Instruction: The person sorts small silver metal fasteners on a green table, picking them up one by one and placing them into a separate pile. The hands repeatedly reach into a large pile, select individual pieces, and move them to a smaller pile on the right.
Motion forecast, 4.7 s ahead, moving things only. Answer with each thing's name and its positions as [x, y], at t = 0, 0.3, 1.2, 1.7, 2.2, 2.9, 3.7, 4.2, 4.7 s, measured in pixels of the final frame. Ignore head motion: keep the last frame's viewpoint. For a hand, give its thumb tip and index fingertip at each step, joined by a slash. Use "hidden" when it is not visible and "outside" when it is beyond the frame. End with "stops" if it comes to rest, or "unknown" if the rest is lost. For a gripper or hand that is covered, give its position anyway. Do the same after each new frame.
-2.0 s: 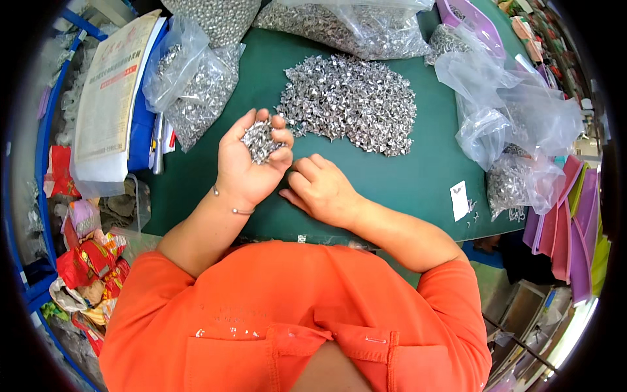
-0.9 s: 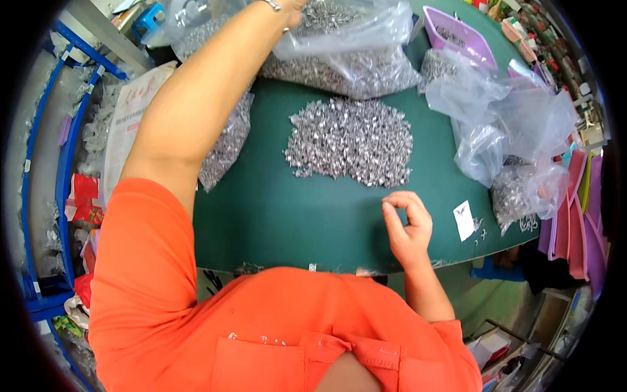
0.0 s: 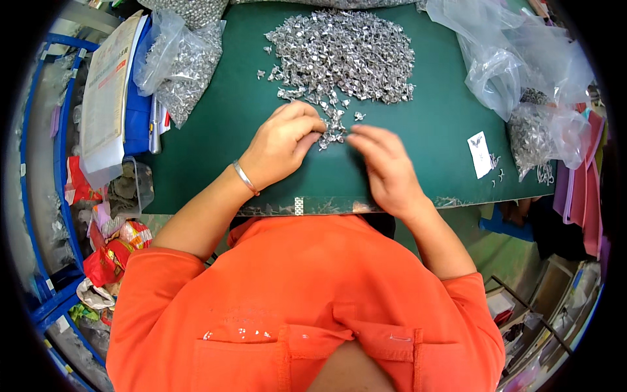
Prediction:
silver metal fastener: hidden [362, 146] [347, 163] [325, 185] stops
silver metal fastener: hidden hidden hidden [284, 157] [314, 177] stops
silver metal fastener: hidden hidden hidden hidden hidden hidden [345, 154] [346, 155] [347, 178]
left hand: [312, 129]/[320, 121] [317, 153]/[320, 146] [307, 166]/[313, 161] [277, 156]/[279, 145] [302, 156]/[307, 152] [316, 179]/[322, 171] [300, 122]/[308, 117] [312, 150]/[323, 140] [307, 139]/[318, 134]
right hand: [370, 153]/[358, 136] [372, 153]/[372, 139] [358, 166]/[359, 158] [346, 170]/[345, 163] [335, 149]/[329, 140] [343, 160]/[339, 152] [348, 175]/[345, 170] [354, 157]/[355, 151] [361, 179]/[358, 174]

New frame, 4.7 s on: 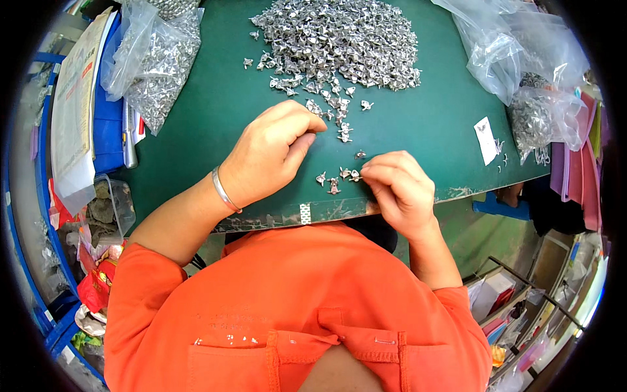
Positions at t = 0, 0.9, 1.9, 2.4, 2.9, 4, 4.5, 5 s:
left hand: [306, 135]/[320, 127] [326, 160]/[332, 156] [331, 141]/[340, 132] [322, 175]/[325, 164] [295, 112]/[307, 104] [316, 137]/[321, 124] [327, 141]/[339, 128] [336, 138]/[339, 124]
right hand: [369, 175]/[368, 169] [362, 181]/[364, 172] [359, 168]/[359, 160] [362, 147]/[349, 134] [357, 137]/[353, 127] [360, 133]/[353, 123] [371, 127]/[369, 118] [382, 135]/[379, 128]

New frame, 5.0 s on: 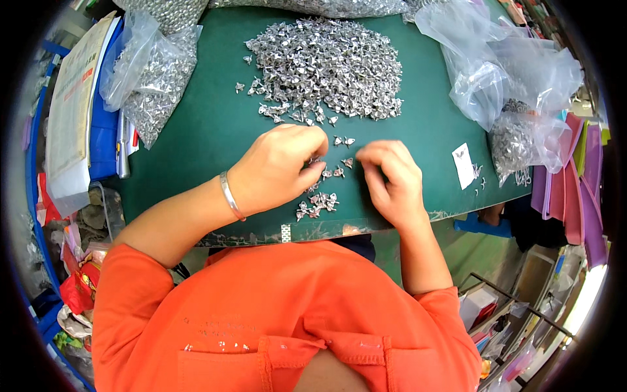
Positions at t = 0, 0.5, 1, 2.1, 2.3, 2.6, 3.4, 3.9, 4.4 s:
few silver fasteners: hidden [313, 150] [297, 153] [279, 177] [274, 175] [281, 178] [278, 177] [280, 178] [292, 185]
left hand: [318, 164]/[322, 151] [299, 138]/[316, 134] [291, 142]/[301, 138] [285, 155]/[302, 164] [278, 154]/[294, 160] [285, 157]/[301, 161] [284, 157]/[299, 162] [285, 159]/[300, 162] [294, 160]/[313, 172]
right hand: [361, 162]/[359, 156] [360, 163]/[356, 155] [344, 153]/[340, 147] [338, 147]/[330, 138] [361, 148]/[359, 141] [342, 155]/[340, 149] [373, 148]/[369, 139] [339, 159]/[341, 145] [329, 149]/[313, 134]

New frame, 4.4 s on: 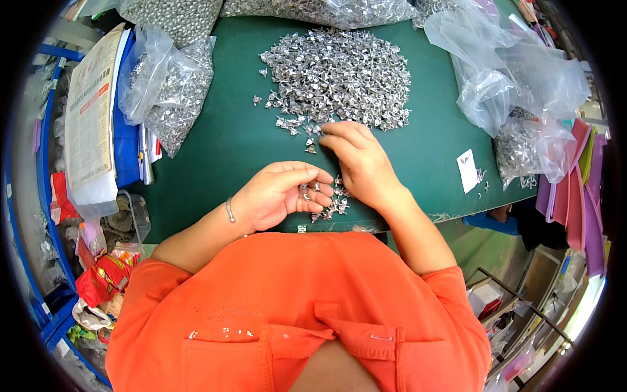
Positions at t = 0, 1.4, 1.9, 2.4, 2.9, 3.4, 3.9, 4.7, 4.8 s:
few silver fasteners: [308, 190] [291, 183] [291, 185] [286, 181] [288, 183] [280, 175] stops
silver metal fastener: hidden [337, 157] [336, 155] [350, 162] hidden hidden hidden hidden hidden
left hand: [309, 168]/[327, 179] [291, 165]/[306, 167] [291, 167]/[307, 170] [286, 163]/[301, 166] [285, 164]/[302, 167] [278, 157]/[295, 160] stops
right hand: [341, 157]/[326, 145] [372, 172]/[372, 171] [341, 161]/[341, 155] [368, 156]/[368, 150] [321, 159]/[314, 152] [328, 165]/[327, 157] [325, 163]/[314, 156] [334, 162]/[328, 157] [335, 162]/[330, 157]

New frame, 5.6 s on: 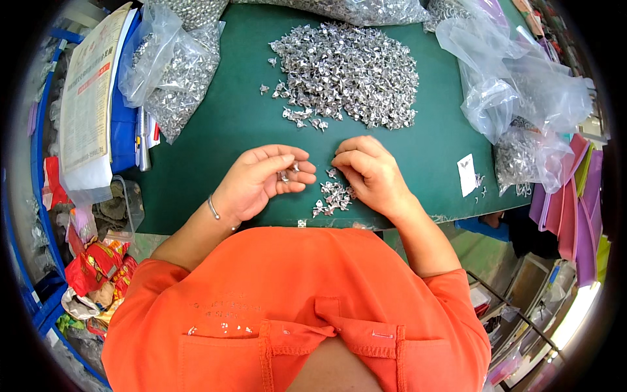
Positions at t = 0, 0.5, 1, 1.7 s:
silver metal fastener: hidden [337, 142] [337, 157] hidden
right hand: [340, 162]/[337, 156] [362, 139]/[346, 126] [350, 154]/[346, 148] [354, 158]/[355, 148]

